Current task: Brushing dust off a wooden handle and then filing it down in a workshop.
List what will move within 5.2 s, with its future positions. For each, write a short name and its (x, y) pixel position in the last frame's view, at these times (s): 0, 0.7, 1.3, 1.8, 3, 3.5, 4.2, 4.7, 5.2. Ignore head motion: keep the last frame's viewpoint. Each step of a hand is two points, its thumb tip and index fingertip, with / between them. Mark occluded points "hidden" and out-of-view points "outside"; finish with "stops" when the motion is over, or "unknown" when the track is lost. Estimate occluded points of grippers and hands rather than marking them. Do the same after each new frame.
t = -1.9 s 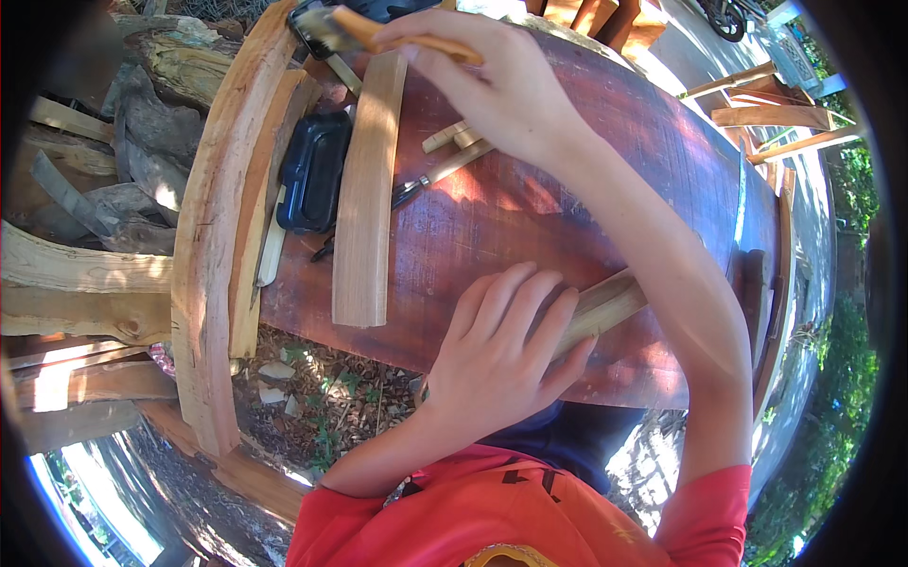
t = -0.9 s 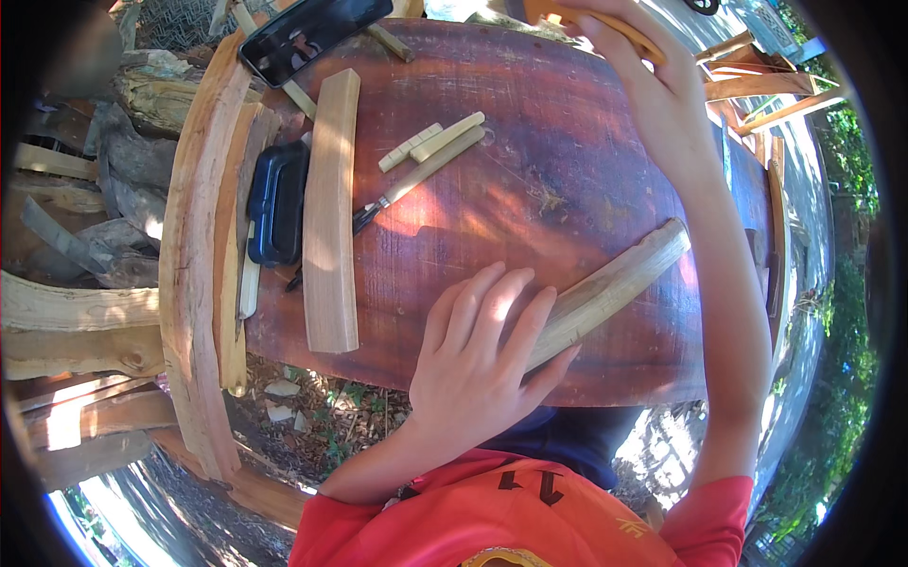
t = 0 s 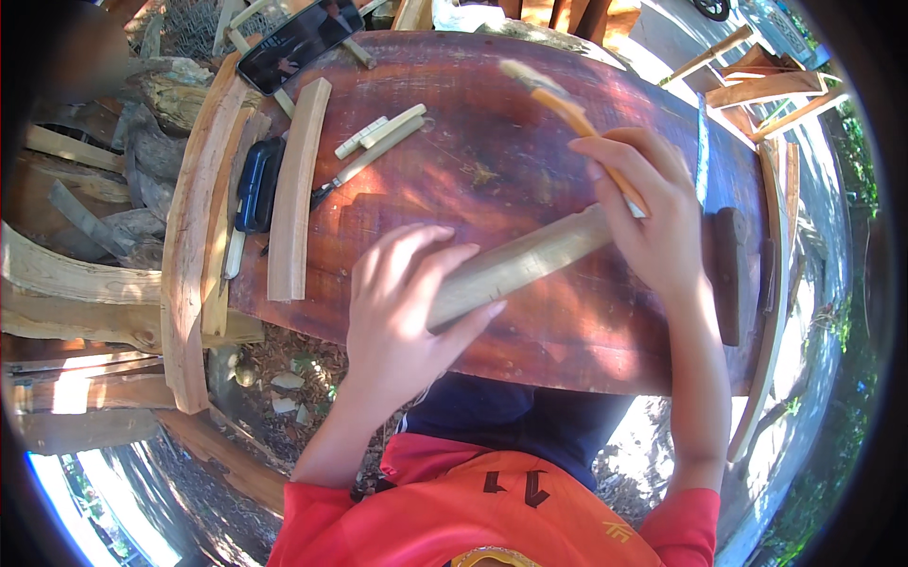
paintbrush with orange handle: (567, 113) (561, 142) (412, 231) (460, 38) hidden (658, 82) (684, 82) (703, 108) (649, 201)
pale wooden handle piece: (494, 275) (539, 267) (496, 317) (519, 290) (509, 222) (525, 223) (525, 236) (513, 239) (511, 235)
left hand: (490, 303)/(470, 248) (537, 288)/(545, 253) (530, 333)/(543, 298) (531, 317)/(529, 270) (502, 252)/(502, 212) (503, 260)/(502, 221) (509, 261)/(511, 228) stops
right hand: (609, 169)/(593, 142) (632, 138)/(611, 125) (442, 220)/(439, 218) outside/(483, 1) (729, 94)/(727, 84) (701, 59)/(696, 57) (716, 62)/(711, 60) (746, 128)/(734, 109) (475, 492)/(450, 451)

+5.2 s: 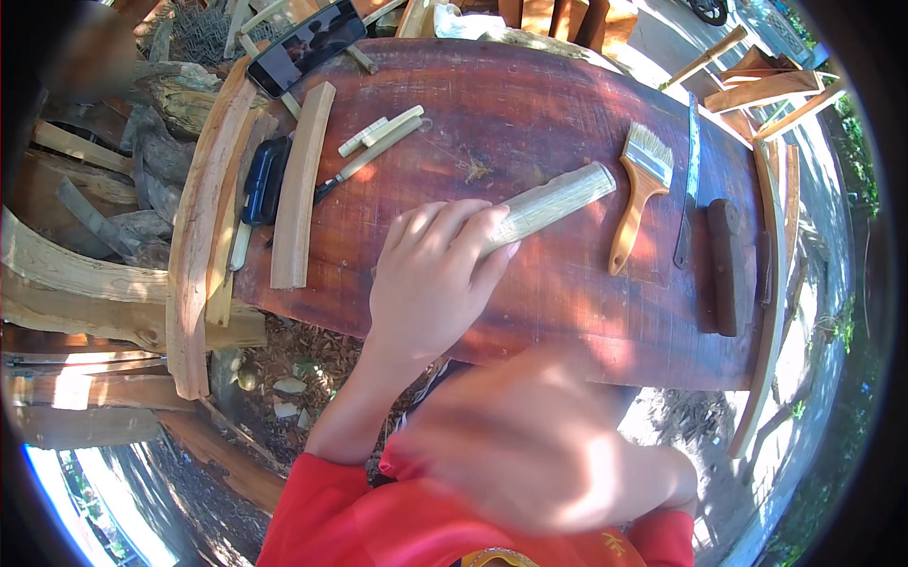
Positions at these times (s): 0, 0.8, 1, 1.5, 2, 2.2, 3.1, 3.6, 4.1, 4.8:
right hand: (466, 472)/(439, 424) outside/(324, 543) outside/(340, 545) outside/(349, 544) outside/(349, 545) (360, 560)/(364, 546) (350, 547)/(371, 537) (357, 551)/(377, 544) outside/(403, 551) (623, 250)/(644, 242)

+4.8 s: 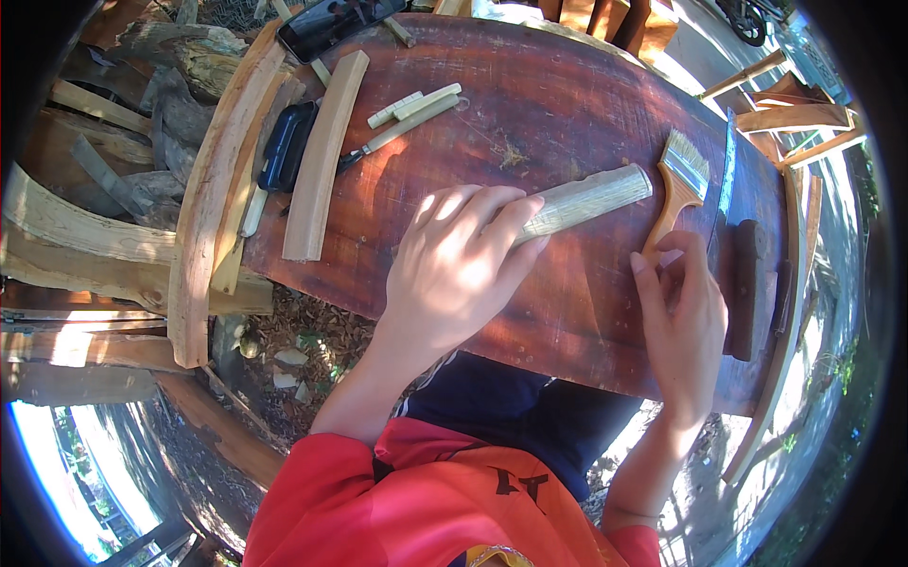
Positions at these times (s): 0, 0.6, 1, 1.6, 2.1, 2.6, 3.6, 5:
paintbrush with orange handle: (674, 198) (684, 196) (706, 197) (686, 292) (718, 117) (722, 228) (756, 385) (777, 311)
left hand: (535, 241)/(538, 206) (535, 241)/(539, 206) (535, 242)/(541, 206) (534, 231)/(530, 177) (539, 234)/(540, 182) (535, 230)/(536, 180) (532, 245)/(542, 204) (528, 242)/(532, 205)
right hand: (653, 259)/(674, 253) (670, 269)/(689, 243) (723, 270)/(730, 220) (774, 261)/(755, 250) (736, 129)/(731, 123) (743, 233)/(737, 230) (761, 372)/(764, 389) (791, 310)/(789, 303)

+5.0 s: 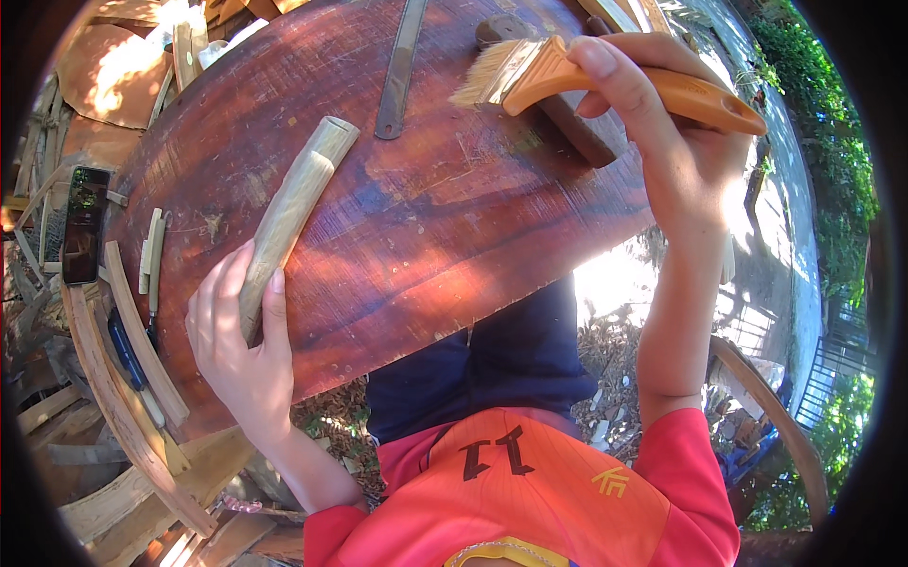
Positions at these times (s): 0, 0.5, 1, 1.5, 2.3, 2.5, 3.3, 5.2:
paintbrush with orange handle: (589, 77) (586, 132) (673, 182) (645, 254) (679, 275) (653, 285) (440, 104) (347, 446)
pale wooden handle piece: (281, 227) (283, 225) (282, 225) (279, 227) (269, 249) (269, 249) (279, 249) (103, 343)
left hand: (269, 277)/(247, 247) (270, 276)/(248, 246) (270, 274)/(248, 247) (261, 278)/(238, 248) (425, 272)/(418, 230) (379, 281)/(362, 243) (267, 278)/(244, 256) (136, 399)/(106, 366)
right hand: (586, 59)/(586, 53) (573, 66)/(583, 87) (632, 139)/(649, 174) (662, 240)/(674, 251) (686, 253)/(701, 273) (676, 267)/(669, 252) (468, 131)/(476, 87) (385, 451)/(379, 460)

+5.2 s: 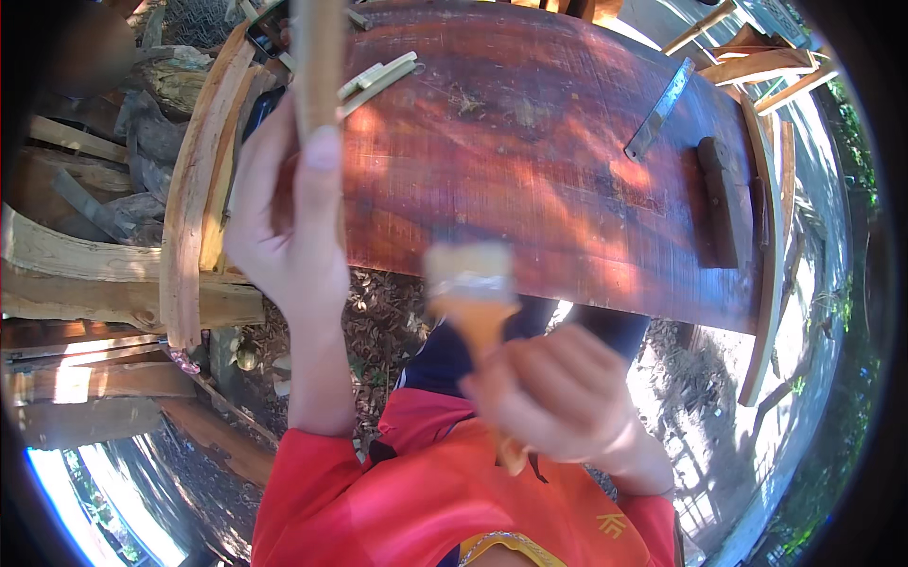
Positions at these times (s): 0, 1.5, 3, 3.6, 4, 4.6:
paintbrush with orange handle: (484, 337) (384, 232) (378, 293) (470, 302) (721, 375) (781, 354)
pale wooden handle piece: (318, 78) (153, 208) (152, 162) (172, 141) (508, 142) (613, 251)
left hand: (335, 137)/(314, 92) (133, 269)/(138, 194) (150, 234)/(166, 171) (176, 221)/(196, 157) (481, 193)/(471, 143) (595, 272)/(618, 232)
right hand: (508, 363)/(518, 361) (436, 280)/(392, 246) (439, 329)/(414, 303) (478, 347)/(482, 305) (733, 380)/(732, 384) (804, 357)/(788, 364)

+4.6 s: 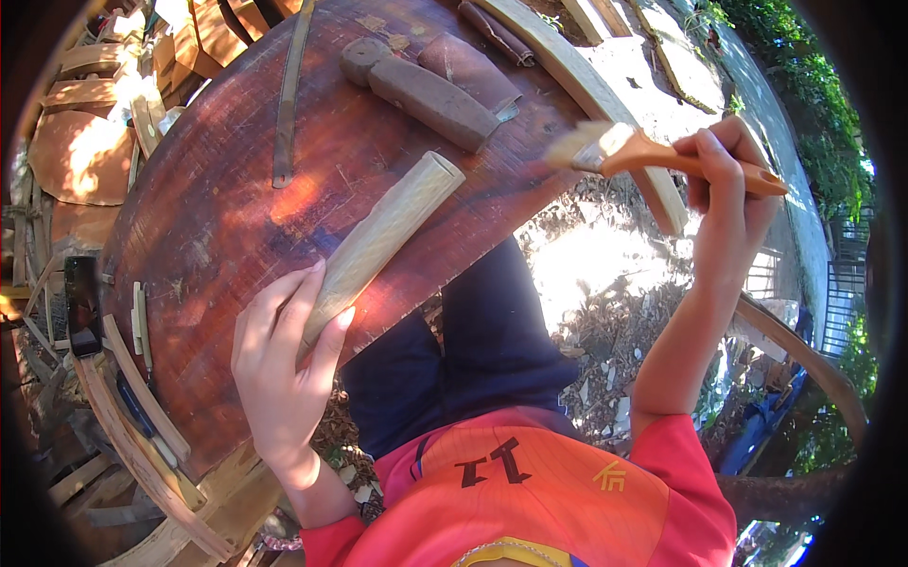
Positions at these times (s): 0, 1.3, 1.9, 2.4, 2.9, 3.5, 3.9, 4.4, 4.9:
paintbrush with orange handle: (655, 156) outside (197, 43) (208, 144) (235, 146) (243, 150) (234, 157) (240, 323) (220, 283)
pale wooden handle piece: (348, 272) (229, 298) (242, 297) (242, 294) (243, 295) (242, 295) (207, 315) (207, 315) hidden
left hand: (342, 315)/(319, 269) (252, 305)/(212, 286) (265, 298)/(226, 278) (265, 300)/(228, 278) (265, 297)/(228, 276) (263, 297)/(228, 277) (218, 328)/(161, 297) (126, 330)/(152, 251) (139, 309)/(177, 234)
right hand: (694, 130)/(680, 157) outside (166, 24)/(201, 14) (201, 104)/(216, 116) (235, 70)/(244, 105) (239, 74)/(240, 99) (232, 83)/(228, 100) (208, 257)/(226, 253) (211, 231)/(213, 221)

